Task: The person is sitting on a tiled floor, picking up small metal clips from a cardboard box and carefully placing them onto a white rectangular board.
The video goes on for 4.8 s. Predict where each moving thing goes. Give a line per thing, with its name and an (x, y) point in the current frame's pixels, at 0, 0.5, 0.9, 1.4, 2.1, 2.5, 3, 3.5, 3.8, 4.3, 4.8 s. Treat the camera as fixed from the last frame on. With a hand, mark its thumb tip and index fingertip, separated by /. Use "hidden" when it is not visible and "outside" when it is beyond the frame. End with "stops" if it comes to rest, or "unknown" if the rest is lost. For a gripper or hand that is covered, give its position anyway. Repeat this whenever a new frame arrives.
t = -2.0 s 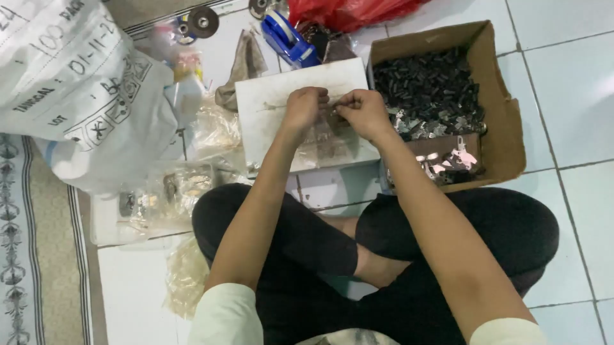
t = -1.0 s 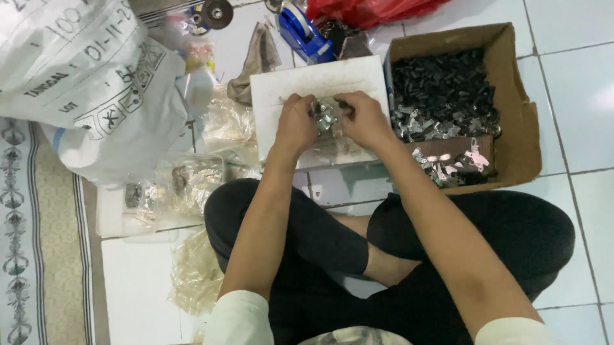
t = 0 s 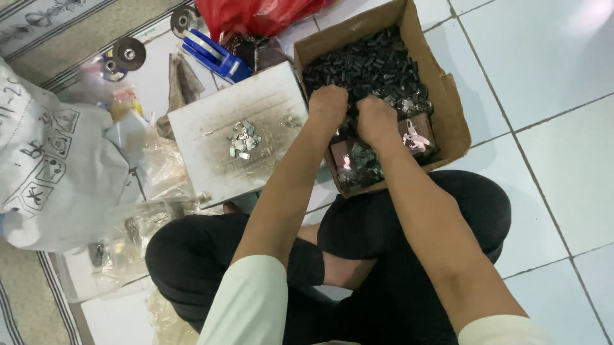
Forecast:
few silver metal clips: hidden hidden hidden hidden (368, 97) (284, 115) hidden hidden hidden hidden hidden
left hand: (330, 103)/(335, 111) (340, 95)/(340, 105) (348, 112)/(351, 122) (341, 110)/(344, 118) (364, 98)/(366, 95) (279, 119)/(282, 111) (226, 158)/(222, 140) (239, 143)/(230, 123) (341, 129)/(346, 126) (371, 112)/(372, 111) (375, 100)/(377, 106)
right hand: (367, 115)/(362, 118) (375, 110)/(373, 115) (379, 118)/(374, 113) (371, 115)/(366, 118) (367, 95)/(369, 91) (289, 114)/(289, 104) (267, 125)/(257, 113) (301, 112)/(292, 98) (426, 110)/(444, 87) (418, 109)/(413, 111) (401, 99)/(403, 99)

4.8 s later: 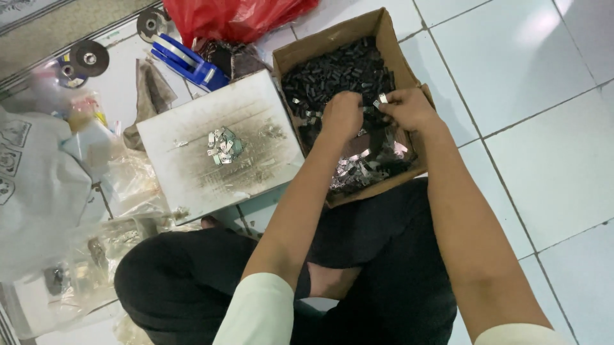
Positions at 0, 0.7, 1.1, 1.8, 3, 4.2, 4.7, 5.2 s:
small clear zip bag: hidden hidden hidden hidden hidden hidden (140, 155) (125, 147)
few silver metal clips: (381, 100) (383, 93) (387, 86) (361, 100) hidden hidden hidden hidden
left hand: (355, 107)/(357, 113) (359, 108)/(362, 113) (374, 115)/(375, 112) (353, 107)/(356, 109) (222, 156)/(220, 128) (111, 203)/(106, 193) (164, 164)/(161, 162) (116, 152)/(133, 143)
right hand: (380, 106)/(381, 105) (382, 95)/(384, 94) (384, 90)/(385, 89) (369, 98)/(370, 97) (247, 149)/(235, 123) (265, 160)/(255, 146) (264, 157)/(255, 147) (235, 160)/(236, 141)

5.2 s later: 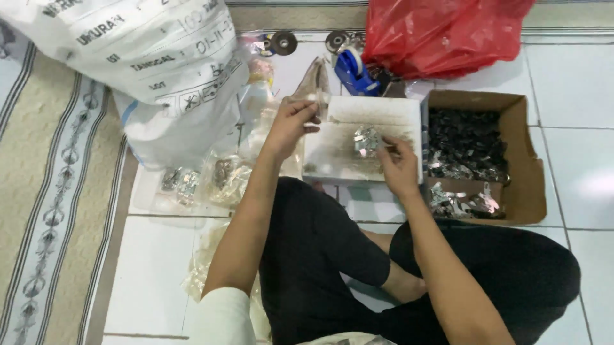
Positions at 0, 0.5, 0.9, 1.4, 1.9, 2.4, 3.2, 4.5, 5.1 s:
small clear zip bag: (318, 105) (383, 134) (380, 129) (369, 130) (363, 133) (367, 128) (343, 126) (354, 135) (356, 135)
left hand: (315, 105)/(320, 105) (369, 123)/(371, 123) (368, 120)/(367, 117) (372, 125)/(369, 124) (360, 122)/(358, 120) (357, 132)/(372, 112) (355, 137)/(347, 113) (358, 150)/(355, 129) (364, 148)/(360, 127)
right hand: (378, 149)/(383, 136) (398, 129)/(401, 124) (390, 125)/(393, 119) (367, 115)/(369, 114) (367, 134)/(369, 124) (372, 123)/(371, 120) (373, 141)/(385, 132) (379, 137)/(386, 132) (368, 129)/(371, 124)

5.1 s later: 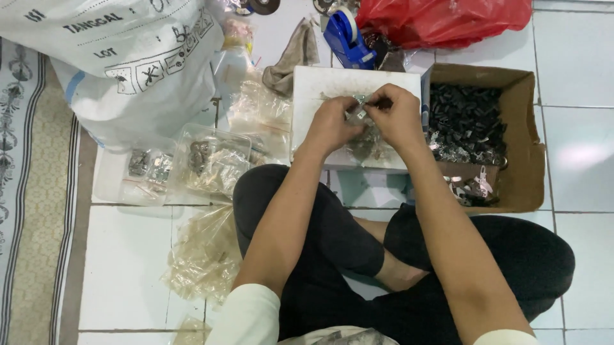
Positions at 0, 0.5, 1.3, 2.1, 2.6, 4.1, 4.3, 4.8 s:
small clear zip bag: (352, 115) (354, 114) (352, 111) (339, 112) (340, 111) (346, 108) (341, 107) (332, 102)
pile of silver metal clips: (366, 127) (366, 127) (366, 127) (353, 111) (361, 116) (361, 116) (359, 114) (354, 107)
left hand: (362, 130)/(357, 105) (360, 126)/(355, 103) (359, 120)/(354, 98) (339, 130)/(335, 105) (347, 125)/(340, 99) (352, 120)/(346, 95) (350, 118)/(342, 92) (340, 113)/(332, 91)
right hand: (366, 107)/(369, 102) (367, 111)/(368, 102) (377, 107)/(368, 91) (360, 121)/(356, 109) (367, 106)/(366, 100) (368, 89)/(375, 74) (350, 99)/(354, 88) (360, 119)/(374, 95)

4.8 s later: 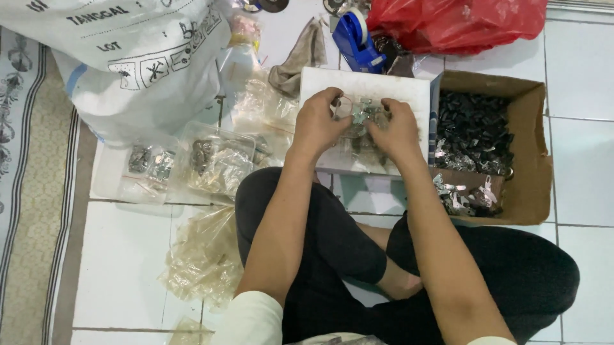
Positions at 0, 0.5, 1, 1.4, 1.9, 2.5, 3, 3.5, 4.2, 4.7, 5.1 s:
pile of silver metal clips: (364, 114) (359, 119) (368, 127) (368, 127) (359, 121) (368, 122) (366, 119) (363, 121) (367, 136) (366, 131) (365, 127)
right hand: (368, 125)/(384, 102) (361, 124)/(358, 108) (369, 121)/(367, 112) (364, 103)/(365, 90) (348, 139)/(348, 127) (372, 135)/(377, 116) (361, 135)/(370, 109) (374, 126)/(373, 124) (360, 102)/(361, 85) (366, 131)/(348, 112) (367, 131)/(360, 122)

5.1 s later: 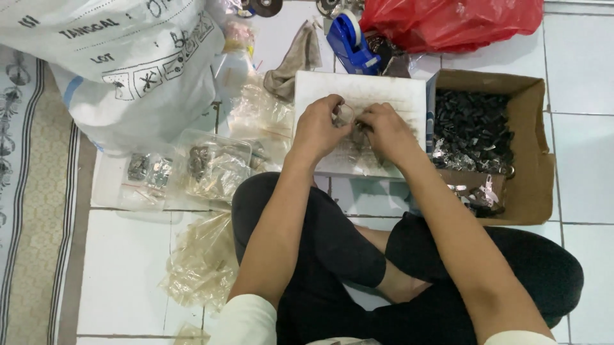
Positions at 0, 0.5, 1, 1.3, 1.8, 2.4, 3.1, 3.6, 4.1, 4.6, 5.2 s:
pile of silver metal clips: (361, 128) (367, 135) (367, 135) (367, 135) (377, 129) (369, 126) (368, 135) (367, 126) (368, 125) (367, 134) (367, 134)
left hand: (353, 126)/(341, 105) (355, 125)/(344, 101) (356, 128)/(348, 103) (354, 124)/(347, 97) (353, 129)/(347, 102) (355, 128)/(347, 103) (356, 128)/(352, 102) (354, 125)/(346, 101) (356, 125)/(347, 101) (357, 130)/(354, 104) (348, 125)/(343, 100)
right hand: (365, 131)/(357, 123) (365, 129)/(362, 121) (359, 115)/(360, 98) (375, 99)/(370, 82) (382, 140)/(379, 121) (383, 128)/(385, 126) (373, 104)/(371, 98) (375, 135)/(380, 125) (380, 130)/(380, 127) (368, 115)/(370, 112) (380, 119)/(382, 104)

